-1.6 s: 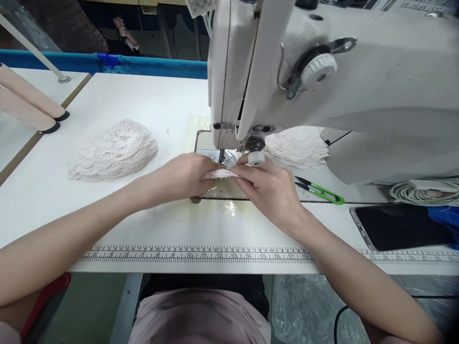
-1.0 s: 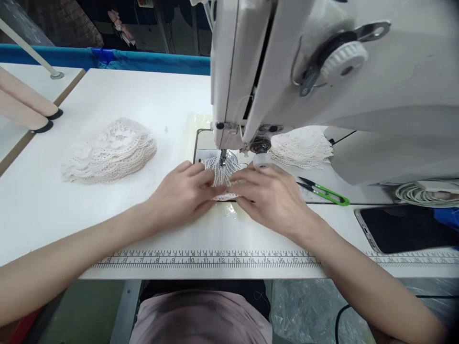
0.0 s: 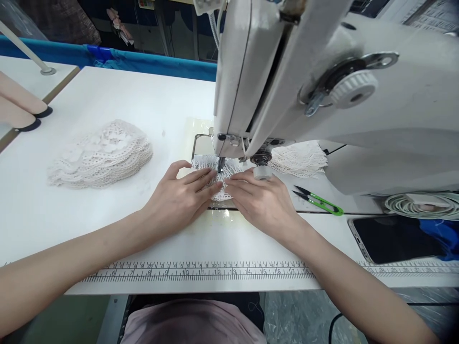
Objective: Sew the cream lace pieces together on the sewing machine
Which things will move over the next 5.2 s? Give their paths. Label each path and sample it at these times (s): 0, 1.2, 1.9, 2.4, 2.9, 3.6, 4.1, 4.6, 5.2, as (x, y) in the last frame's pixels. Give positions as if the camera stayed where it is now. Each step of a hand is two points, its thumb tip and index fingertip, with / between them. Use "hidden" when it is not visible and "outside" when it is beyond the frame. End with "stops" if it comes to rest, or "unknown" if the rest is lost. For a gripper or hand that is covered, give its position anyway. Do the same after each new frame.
cream lace piece: (221, 176) (215, 177) (213, 163) (211, 159) (210, 157) (208, 151) (210, 151) (211, 193) (220, 196)
left hand: (213, 192)/(225, 185) (216, 192)/(222, 192) (212, 192)/(224, 186) (214, 194)/(223, 185) (215, 192)/(221, 181) (215, 186)/(222, 176) (212, 182)/(219, 169) (203, 179)/(210, 176) (217, 203)/(224, 184)
right hand: (236, 188)/(228, 192) (230, 189)/(224, 191) (231, 184)/(225, 186) (227, 187)/(225, 181) (228, 186)/(226, 178) (229, 182)/(226, 169) (229, 182)/(227, 169) (235, 189)/(220, 187) (234, 184)/(228, 176)

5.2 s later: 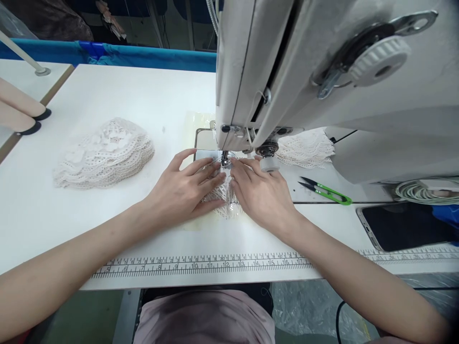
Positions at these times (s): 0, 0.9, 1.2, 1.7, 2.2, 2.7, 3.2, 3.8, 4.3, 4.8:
cream lace piece: (224, 190) (224, 187) (225, 179) (227, 183) (226, 183) (224, 175) (223, 166) (219, 159) (214, 150) (210, 140)
left hand: (223, 198)/(229, 178) (226, 207)/(228, 185) (215, 189)/(219, 186) (215, 191)/(224, 179) (216, 186)/(226, 175) (216, 188)/(226, 179) (220, 194)/(226, 181) (221, 193)/(224, 177) (221, 183)/(224, 167) (217, 175)/(219, 157)
right hand: (238, 178)/(231, 170) (237, 180)/(232, 175) (225, 202)/(228, 181) (246, 191)/(229, 194) (245, 186)/(229, 187) (238, 184)/(226, 183) (238, 183)/(227, 181) (238, 185)/(227, 181) (239, 178)/(226, 171) (246, 173)/(238, 171)

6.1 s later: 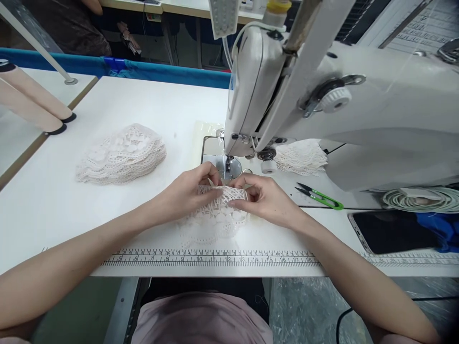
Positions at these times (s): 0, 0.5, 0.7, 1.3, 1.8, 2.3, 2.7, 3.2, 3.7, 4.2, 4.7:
cream lace piece: (215, 212) (214, 200) (214, 198) (216, 198) (216, 201) (219, 206) (210, 222) (216, 197) (219, 188) (220, 185) (221, 183)
left hand: (223, 190)/(219, 184) (206, 188)/(220, 186) (225, 192)/(222, 189) (220, 185)/(219, 185) (223, 189)/(221, 190) (219, 196)/(229, 192) (222, 209)/(228, 210) (223, 197)/(231, 187) (227, 192)/(231, 179) (229, 187)/(233, 175) (229, 189)/(236, 177)
right hand: (226, 205)/(235, 198) (235, 194)/(237, 179) (230, 193)/(235, 184) (230, 193)/(232, 181) (232, 195)/(228, 188) (239, 209)/(232, 217) (236, 202)/(232, 206) (231, 180)/(230, 185) (242, 184)/(233, 180) (245, 182)/(234, 175) (245, 183)/(236, 176)

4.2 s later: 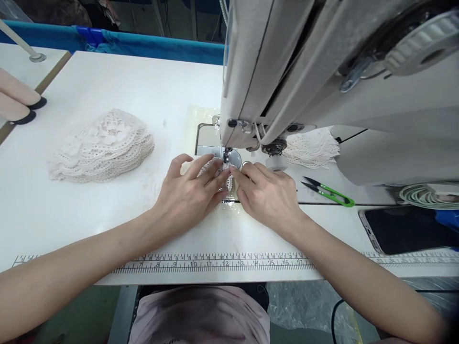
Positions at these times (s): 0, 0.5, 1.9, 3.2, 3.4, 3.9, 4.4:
cream lace piece: (217, 182) (218, 180) (218, 166) (212, 168) (211, 161) (210, 156) (210, 152)
left hand: (226, 185)/(231, 171) (226, 187)/(235, 173) (207, 158)/(221, 165) (218, 187)/(228, 180) (218, 181)/(227, 177) (220, 191)/(228, 181) (221, 187)/(228, 176)
right hand: (244, 178)/(233, 170) (245, 179)/(235, 171) (237, 168)/(233, 170) (242, 176)/(235, 182) (243, 172)/(234, 177) (237, 181)/(231, 178) (239, 178)/(229, 173)

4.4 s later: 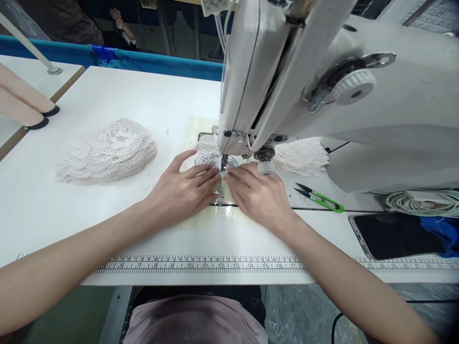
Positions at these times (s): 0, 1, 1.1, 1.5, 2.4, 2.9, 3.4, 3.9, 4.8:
cream lace piece: (209, 158) (207, 152) (208, 155) (213, 197) (226, 186) (227, 180) (229, 175) (232, 171) (232, 168)
left hand: (218, 191)/(225, 180) (216, 180)/(223, 168) (209, 173)/(216, 162) (207, 179)/(216, 175) (214, 189)/(227, 185) (213, 189)/(228, 183) (214, 188)/(229, 182) (213, 194)/(226, 187) (215, 186)/(227, 178)
right hand: (235, 182)/(226, 178) (233, 181)/(226, 179) (223, 190)/(215, 183) (223, 199)/(215, 197) (232, 182)/(233, 169) (233, 180)/(232, 167) (234, 180)/(233, 166) (243, 187)/(228, 190) (240, 183)/(229, 184)

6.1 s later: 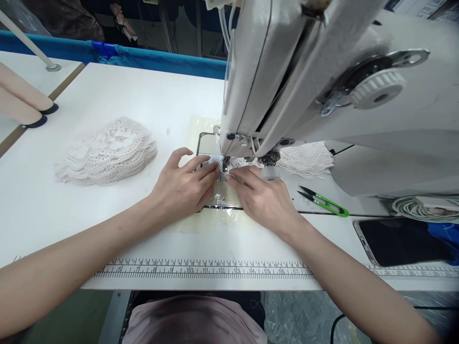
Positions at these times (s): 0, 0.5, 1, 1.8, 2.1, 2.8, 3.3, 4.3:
cream lace piece: (235, 164) (235, 163) (236, 162) (179, 208) (166, 244) (46, 144) (103, 147) (103, 147)
left hand: (212, 179)/(221, 173) (213, 177)/(223, 167) (214, 178)/(222, 167) (195, 201)/(196, 197) (133, 269)/(152, 254) (40, 108)/(65, 128) (83, 122)/(92, 115) (210, 200)/(218, 194)
right hand: (243, 182)/(228, 178) (243, 181)/(228, 175) (241, 182)/(233, 171) (209, 225)/(205, 215) (194, 200)/(165, 212) (95, 143)/(68, 111) (156, 148)/(148, 129) (293, 151)/(293, 154)

